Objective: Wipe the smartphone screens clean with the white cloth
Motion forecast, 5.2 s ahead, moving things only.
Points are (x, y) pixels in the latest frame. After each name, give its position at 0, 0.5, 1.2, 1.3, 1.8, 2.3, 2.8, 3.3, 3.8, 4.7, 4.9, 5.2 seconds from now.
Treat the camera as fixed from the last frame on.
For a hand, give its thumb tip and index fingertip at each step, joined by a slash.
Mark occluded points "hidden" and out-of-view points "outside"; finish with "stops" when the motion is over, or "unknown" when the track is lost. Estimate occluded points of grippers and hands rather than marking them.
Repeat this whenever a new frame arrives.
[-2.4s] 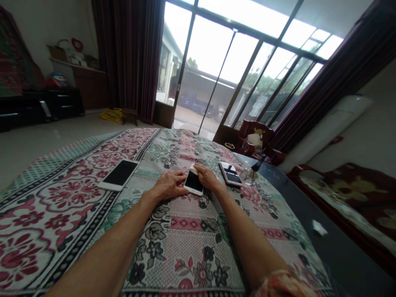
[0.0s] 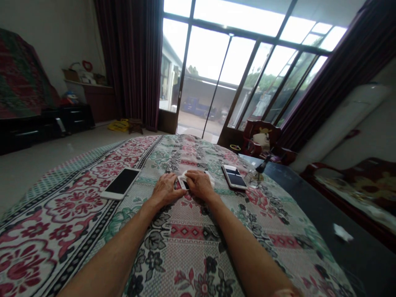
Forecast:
white cloth: (199, 175) (210, 177) (202, 176) (209, 178) (203, 177) (197, 179) (194, 186) (195, 177) (192, 188) (207, 184) (209, 185) (197, 185)
right hand: (188, 178)/(183, 177) (203, 175)/(201, 177) (191, 178)/(188, 177) (198, 176)/(195, 176) (193, 176)/(191, 177) (185, 178)/(181, 175) (188, 185)/(181, 182) (187, 176)/(181, 174) (193, 190)/(184, 184) (208, 187)/(202, 184) (211, 186)/(205, 184) (199, 186)/(192, 184)

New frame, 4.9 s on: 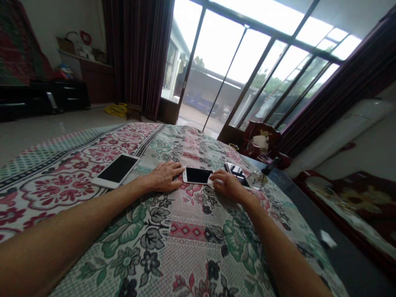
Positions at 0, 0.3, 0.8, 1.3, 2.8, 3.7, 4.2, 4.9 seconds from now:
white smartphone: (199, 176) (197, 175) (200, 174) (198, 175) (196, 179) (192, 180) (192, 181) (196, 182)
white cloth: (212, 181) (200, 180) (190, 181) (210, 180) (206, 181) (210, 180) (203, 177) (221, 194)
right hand: (214, 184)/(208, 181) (202, 182)/(195, 179) (191, 183)/(183, 179) (214, 183)/(206, 178) (185, 176)/(181, 177) (203, 175)/(198, 176) (195, 176)/(190, 173) (216, 184)/(212, 182)

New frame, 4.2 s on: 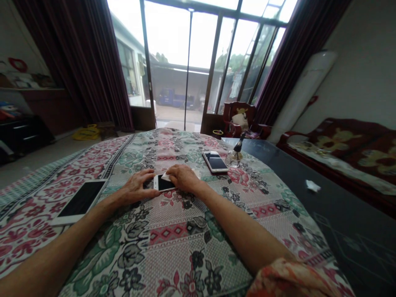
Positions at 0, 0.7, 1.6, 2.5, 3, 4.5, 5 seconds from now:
white cloth: (179, 175) (202, 184) (181, 175) (176, 175) (177, 192) (199, 197) (179, 177)
right hand: (170, 176)/(166, 175) (194, 177)/(191, 175) (181, 172)/(182, 176) (176, 173)/(173, 175) (173, 187)/(163, 192) (187, 190)/(176, 194) (179, 173)/(172, 172)

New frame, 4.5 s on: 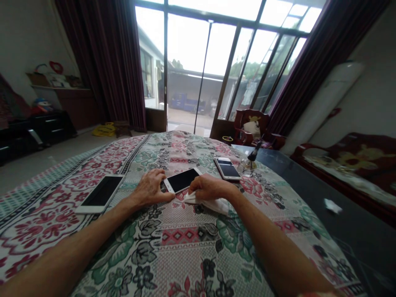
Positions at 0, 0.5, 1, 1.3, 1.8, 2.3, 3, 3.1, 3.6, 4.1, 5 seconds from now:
white smartphone: (183, 180) (181, 181) (182, 180) (182, 181) (181, 181) (172, 188) (175, 186) (175, 185) (179, 186) (173, 186) (167, 174)
white cloth: (210, 203) (192, 181) (185, 183) (185, 181) (184, 180) (187, 180) (199, 186) (200, 187) (188, 182) (201, 190) (191, 185)
left hand: (172, 195)/(168, 180) (172, 196)/(170, 182) (165, 187)/(173, 185) (170, 191)/(173, 186) (180, 196)/(176, 181) (152, 200)/(163, 180) (159, 196)/(166, 177) (166, 196)/(172, 180) (183, 197)/(183, 178) (176, 198)/(178, 180) (169, 183)/(174, 170)
right hand: (199, 195)/(188, 197) (191, 176)/(185, 175) (188, 182)/(182, 184) (188, 179)/(183, 180) (188, 179)/(183, 181) (190, 181)/(186, 184) (195, 177)/(191, 180) (196, 177)/(192, 179) (190, 182)/(187, 184) (195, 177)/(189, 176) (187, 167)/(182, 163)

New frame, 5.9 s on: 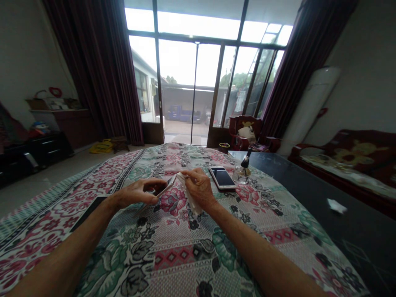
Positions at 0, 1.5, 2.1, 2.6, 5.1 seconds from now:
white smartphone: (161, 189) (157, 190) (156, 191) (161, 190) (224, 178)
white cloth: (192, 196) (187, 205) (186, 208) (187, 203) (189, 236)
right hand: (189, 179)/(180, 173) (183, 184)/(173, 182) (182, 185)/(172, 181) (185, 181)/(176, 177) (232, 190)/(230, 178)

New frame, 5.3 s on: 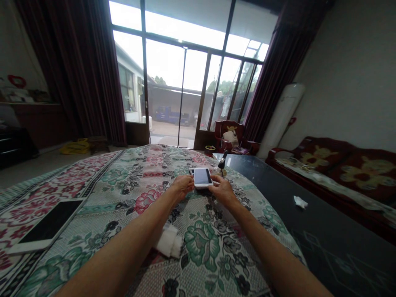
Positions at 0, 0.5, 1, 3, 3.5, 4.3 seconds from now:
white smartphone: (51, 224) (51, 224) (51, 224) (125, 193) (152, 192) (153, 195)
left hand: (196, 184)/(197, 178) (197, 182)/(199, 178) (162, 180)/(167, 174) unknown
right hand: (209, 187)/(207, 177) (210, 183)/(207, 175) (190, 195)/(185, 193) (132, 199)/(131, 189) (162, 197)/(159, 189) (163, 198)/(159, 196)

